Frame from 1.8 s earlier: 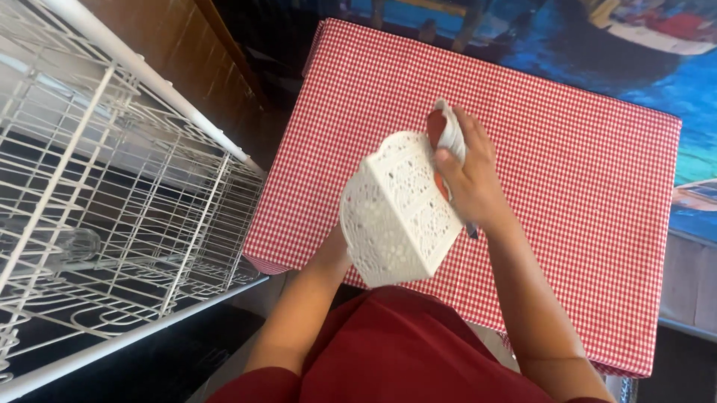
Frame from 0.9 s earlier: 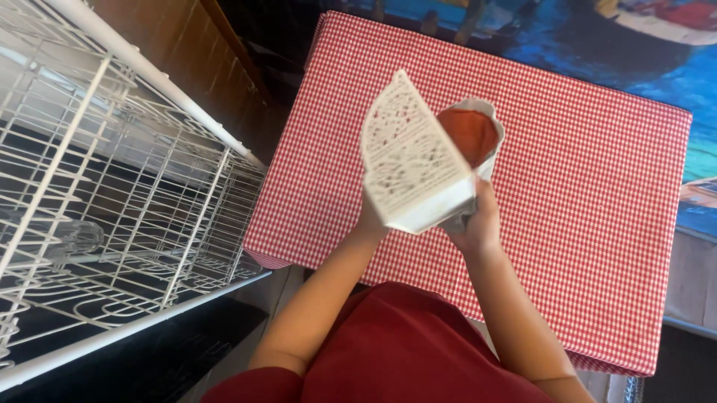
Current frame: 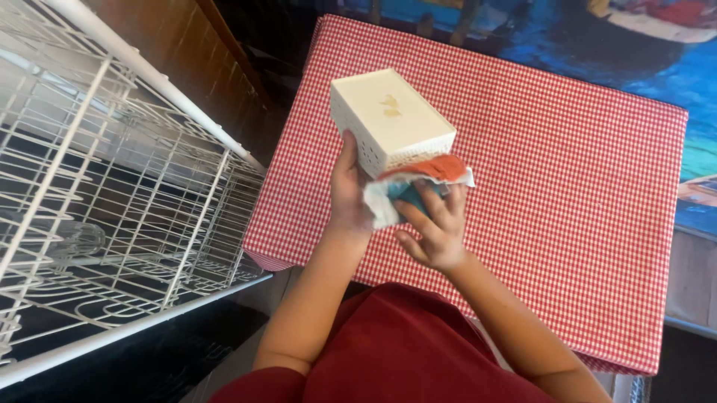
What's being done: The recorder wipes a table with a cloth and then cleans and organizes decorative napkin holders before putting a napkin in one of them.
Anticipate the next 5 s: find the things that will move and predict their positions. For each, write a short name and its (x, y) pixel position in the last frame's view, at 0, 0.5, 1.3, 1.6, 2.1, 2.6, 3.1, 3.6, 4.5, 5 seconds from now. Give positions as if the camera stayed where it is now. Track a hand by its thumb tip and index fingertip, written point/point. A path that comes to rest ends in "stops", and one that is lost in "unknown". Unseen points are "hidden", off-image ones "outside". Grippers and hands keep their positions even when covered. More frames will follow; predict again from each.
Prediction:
white lace-pattern napkin holder: (390, 121) (388, 130) (380, 169) (378, 182) (375, 171) (388, 155) (424, 148) (414, 143) (445, 169) (439, 169)
orange, white and teal cloth: (417, 185) (442, 170) (419, 181) (439, 154) (475, 170) (418, 204) (442, 190) (561, 178) (441, 224) (431, 206)
left hand: (344, 134)/(392, 118) (356, 143)/(387, 123) (391, 175)/(403, 162) (411, 188)/(425, 171) (409, 185)/(405, 174) (400, 211)/(401, 204) (408, 196)/(387, 166) (390, 187)/(388, 153) (434, 216)/(408, 153) (398, 192)/(398, 168)
right hand: (396, 230)/(399, 201) (427, 192)/(433, 178) (423, 216)/(422, 189) (424, 186)/(429, 153) (473, 177)/(477, 152) (416, 228)/(423, 180) (443, 203)/(468, 177) (591, 200)/(579, 151) (435, 218)/(424, 201) (426, 221)/(423, 206)

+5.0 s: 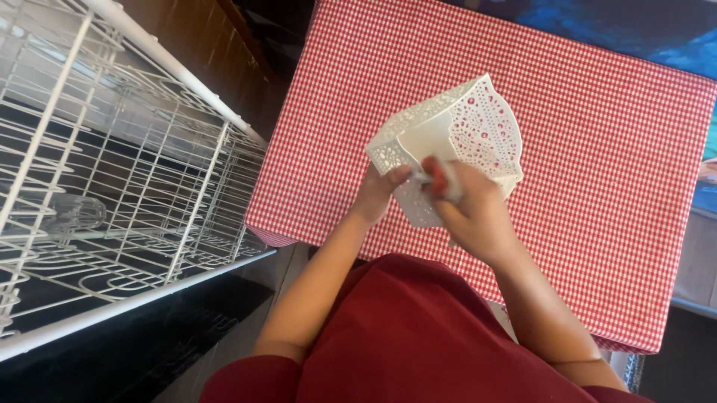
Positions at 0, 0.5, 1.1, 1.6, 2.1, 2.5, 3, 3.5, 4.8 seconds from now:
white lace-pattern napkin holder: (448, 143) (454, 176) (368, 120) (371, 73) outside outside outside stops
orange, white and teal cloth: (439, 182) (473, 190) (465, 157) (428, 92) outside (424, 16) (421, 29) (346, 40) outside
left hand: (404, 168)/(405, 143) (438, 202)/(414, 129) (331, 142)/(310, 128) (349, 117)/(334, 88) (361, 10)/outside (365, 11)/outside (357, 16)/(349, 1) (290, 48)/(285, 32) outside
right hand: (434, 198)/(431, 182) (448, 209)/(442, 161) (462, 159)/(460, 138) (402, 111)/(417, 79) outside (407, 13)/(427, 3) (415, 25)/(424, 12) (347, 30)/(339, 25) outside

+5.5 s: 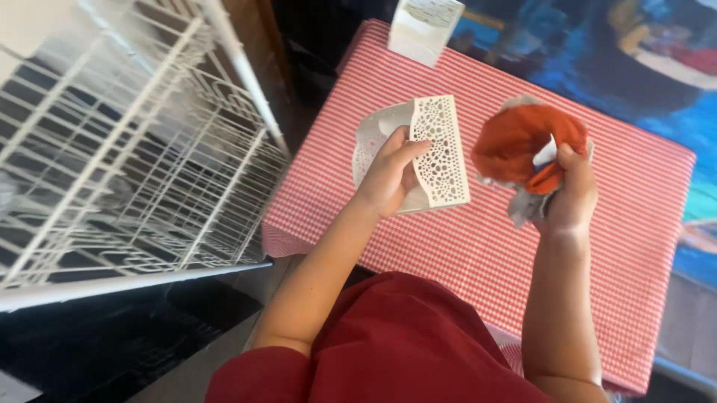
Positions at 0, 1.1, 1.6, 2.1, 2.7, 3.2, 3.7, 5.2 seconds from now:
white lace-pattern napkin holder: (414, 153) (425, 162) (459, 177) (447, 215) (442, 244) (449, 221) (454, 213) (441, 178)
orange, white and teal cloth: (529, 151) (491, 115) (465, 142) (465, 160) (463, 191) (489, 178) (498, 176) (485, 209)
left hand: (425, 141)/(435, 131) (446, 136)/(463, 123) (420, 148)/(456, 140) (420, 153)/(451, 146) (442, 200)/(443, 195) (470, 227)/(455, 240) (472, 229)/(453, 234) (463, 213)/(447, 210)
right hand: (560, 149)/(540, 119) (459, 168)/(477, 121) (438, 200)/(445, 154) (464, 190)/(486, 141) (446, 216)/(496, 168) (478, 197)/(478, 179) (489, 198)/(481, 183) (483, 232)/(474, 192)

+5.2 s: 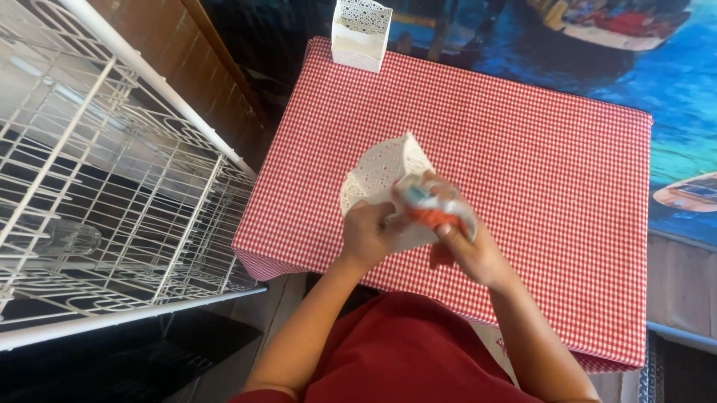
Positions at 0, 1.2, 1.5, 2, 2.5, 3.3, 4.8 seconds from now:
white lace-pattern napkin holder: (387, 185) (436, 207) (371, 185) (410, 218) (411, 188) (472, 170) (416, 194)
orange, white and teal cloth: (435, 209) (476, 181) (442, 230) (472, 201) (476, 221) (544, 197) (475, 178)
left hand: (410, 216)/(401, 215) (399, 209)/(409, 216) (342, 175)/(377, 161) (404, 190)/(418, 175) (370, 184)/(417, 168) (452, 169)/(481, 187) (403, 165)/(426, 191)
right hand: (434, 232)/(423, 194) (485, 180)/(465, 164) (442, 248)/(440, 203) (483, 220)/(480, 176) (437, 237)/(494, 212) (539, 209)/(551, 166) (446, 183)/(477, 161)

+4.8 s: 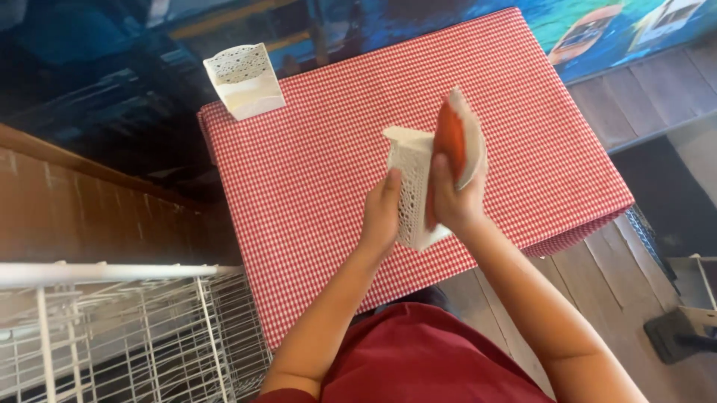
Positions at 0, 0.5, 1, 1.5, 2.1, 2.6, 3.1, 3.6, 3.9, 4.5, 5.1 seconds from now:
white lace-pattern napkin holder: (414, 187) (354, 176) (365, 176) (369, 170) (343, 207) (366, 203) (337, 188) (342, 186) (368, 214) (393, 229) (388, 230)
orange, white and teal cloth: (457, 143) (396, 159) (412, 140) (399, 187) (368, 192) (422, 184) (394, 221) (398, 246) (422, 198) (406, 226) (401, 227)
left hand: (389, 172)/(417, 178) (371, 176)/(393, 155) (345, 173)/(372, 162) (326, 168)/(362, 155) (366, 215)/(366, 223) (369, 226)/(366, 239) (282, 195)/(318, 170) (374, 210)/(361, 216) (405, 237)/(395, 236) (366, 219)/(363, 216) (366, 219)/(365, 218)
right hand: (437, 162)/(448, 128) (380, 163)/(384, 129) (403, 155)/(396, 148) (393, 196)/(385, 173) (372, 203)/(358, 172) (397, 149)/(385, 156) (399, 196)/(387, 179) (401, 221)/(390, 224) (420, 200)/(423, 188) (382, 245)/(382, 233) (396, 228)/(407, 212)

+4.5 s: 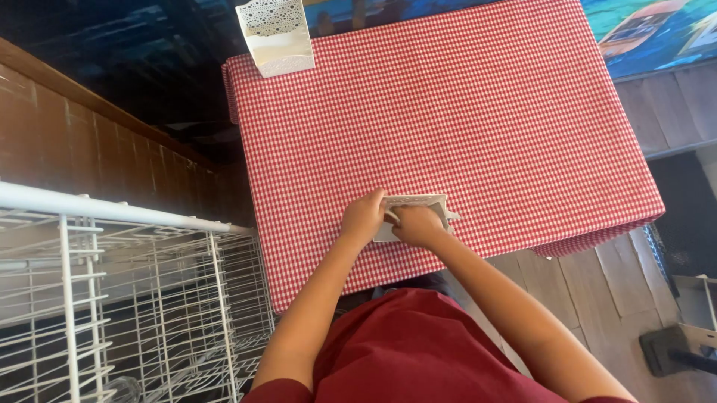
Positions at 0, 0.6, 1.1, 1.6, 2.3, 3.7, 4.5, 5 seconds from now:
white lace-pattern napkin holder: (410, 215) (405, 215) (577, 226) outside outside outside outside outside
orange, white and teal cloth: (423, 213) (424, 214) (576, 217) hidden hidden hidden outside outside
left hand: (384, 201)/(382, 197) (385, 201)/(384, 200) (547, 184)/(548, 175) outside outside outside outside outside
right hand: (396, 230)/(397, 217) (418, 214)/(432, 200) (527, 231)/(551, 204) (709, 366)/(709, 362) outside outside outside outside

